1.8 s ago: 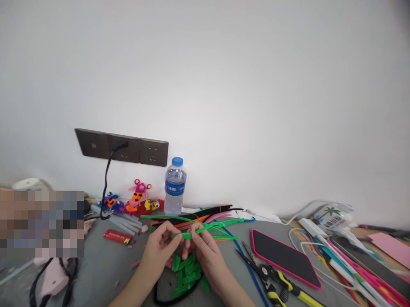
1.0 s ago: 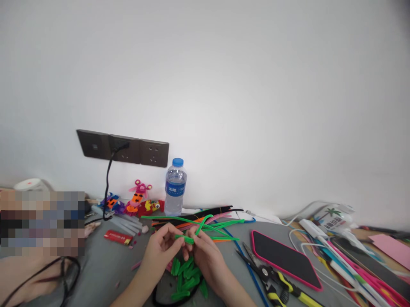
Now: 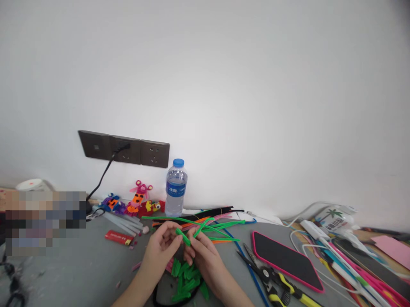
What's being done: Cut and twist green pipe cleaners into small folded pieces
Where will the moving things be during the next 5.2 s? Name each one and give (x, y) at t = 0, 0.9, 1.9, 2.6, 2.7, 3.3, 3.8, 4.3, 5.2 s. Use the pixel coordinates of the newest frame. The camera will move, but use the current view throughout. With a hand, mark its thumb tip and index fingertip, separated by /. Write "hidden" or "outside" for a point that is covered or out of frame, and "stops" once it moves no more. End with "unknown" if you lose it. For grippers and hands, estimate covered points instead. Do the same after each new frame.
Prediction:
left hand: (184, 237)/(181, 232) (185, 236)/(184, 245) (181, 230)/(182, 245) (183, 234)/(179, 245) (183, 235)/(179, 245) (189, 243)/(184, 255) (191, 248)/(187, 258) (192, 249)/(193, 257) (187, 245)/(186, 257)
right hand: (192, 237)/(190, 241) (190, 236)/(189, 236) (196, 232)/(192, 232) (193, 236)/(190, 235) (193, 234)/(189, 234) (193, 237)/(192, 237) (192, 239)/(193, 243) (189, 241)/(190, 243) (186, 242)/(190, 244)

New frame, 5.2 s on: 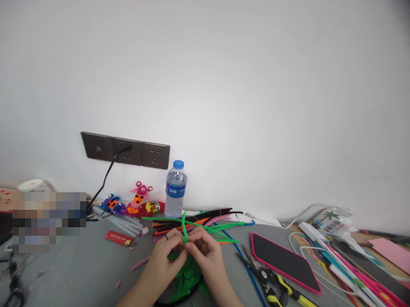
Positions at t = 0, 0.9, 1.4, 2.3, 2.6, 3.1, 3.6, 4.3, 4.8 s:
green pipe cleaner: (185, 235) (191, 232) (195, 232) (197, 231) (196, 234) (197, 239) (194, 235) (194, 235) (186, 240)
right hand: (186, 243)/(189, 245) (188, 240)/(193, 246) (189, 238)/(192, 242) (190, 237)/(191, 240) (190, 237)/(192, 238) (190, 239)/(193, 242) (193, 238)/(191, 235) (188, 240)/(189, 246) (190, 237)/(191, 246)

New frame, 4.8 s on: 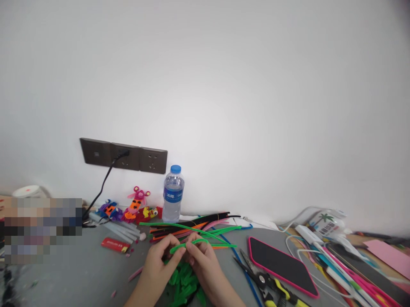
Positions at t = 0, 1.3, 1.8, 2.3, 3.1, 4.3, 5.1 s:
green pipe cleaner: (184, 246) (183, 247) (185, 250) (185, 254) (183, 252) (177, 239) (179, 237)
left hand: (183, 247)/(179, 257) (183, 243)/(182, 251) (189, 252)/(186, 262) (192, 261)/(189, 269) (192, 267)/(195, 263) (181, 243)/(183, 248) (179, 241)/(178, 236)
right hand: (187, 242)/(189, 251) (187, 248)/(189, 253) (192, 243)/(191, 247) (187, 251)/(191, 252) (181, 258)/(183, 258) (185, 246)/(183, 241) (184, 247)/(186, 245)

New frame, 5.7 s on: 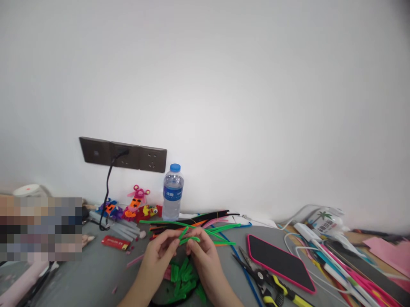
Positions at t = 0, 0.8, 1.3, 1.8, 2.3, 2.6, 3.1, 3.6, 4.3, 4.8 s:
left hand: (180, 240)/(182, 235) (182, 241)/(187, 240) (183, 244)/(188, 244) (182, 241)/(188, 243) (188, 248)/(186, 262) (186, 247)/(185, 268) (184, 246)/(182, 273) (184, 245)/(187, 259) (184, 243)/(185, 248) (180, 242)/(183, 240)

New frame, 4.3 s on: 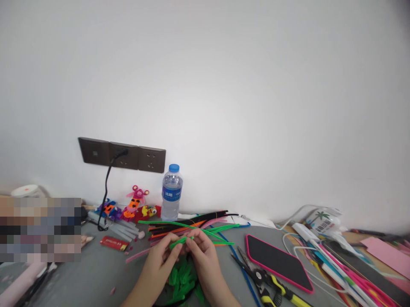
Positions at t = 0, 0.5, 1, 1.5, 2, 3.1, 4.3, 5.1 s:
green pipe cleaner: (180, 242) (179, 241) (183, 242) (183, 244) (185, 246) (184, 244) (183, 243) (186, 248)
left hand: (183, 243)/(183, 248) (178, 242)/(181, 241) (181, 244)/(183, 244) (181, 245)/(182, 249) (183, 246)/(185, 252) (181, 246)/(182, 252) (180, 243)/(181, 253) (182, 248)/(184, 257)

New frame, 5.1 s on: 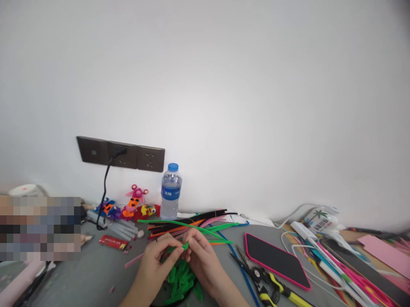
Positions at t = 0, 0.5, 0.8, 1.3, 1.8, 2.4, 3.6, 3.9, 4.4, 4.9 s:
green pipe cleaner: (185, 246) (186, 249) (187, 248) (180, 239) (181, 241) (179, 242) (173, 246) (173, 245) stops
left hand: (181, 247)/(183, 255) (184, 249)/(185, 261) (182, 250)/(184, 259) (177, 243)/(175, 252) (179, 245)/(178, 253) (179, 243)/(178, 250) (179, 244)/(177, 249) (179, 243)/(177, 250) (180, 240)/(179, 241) (179, 242)/(179, 241)
right hand: (191, 238)/(187, 243) (189, 239)/(187, 245) (190, 238)/(187, 243) (186, 236)/(188, 237) (183, 240)/(183, 240) stops

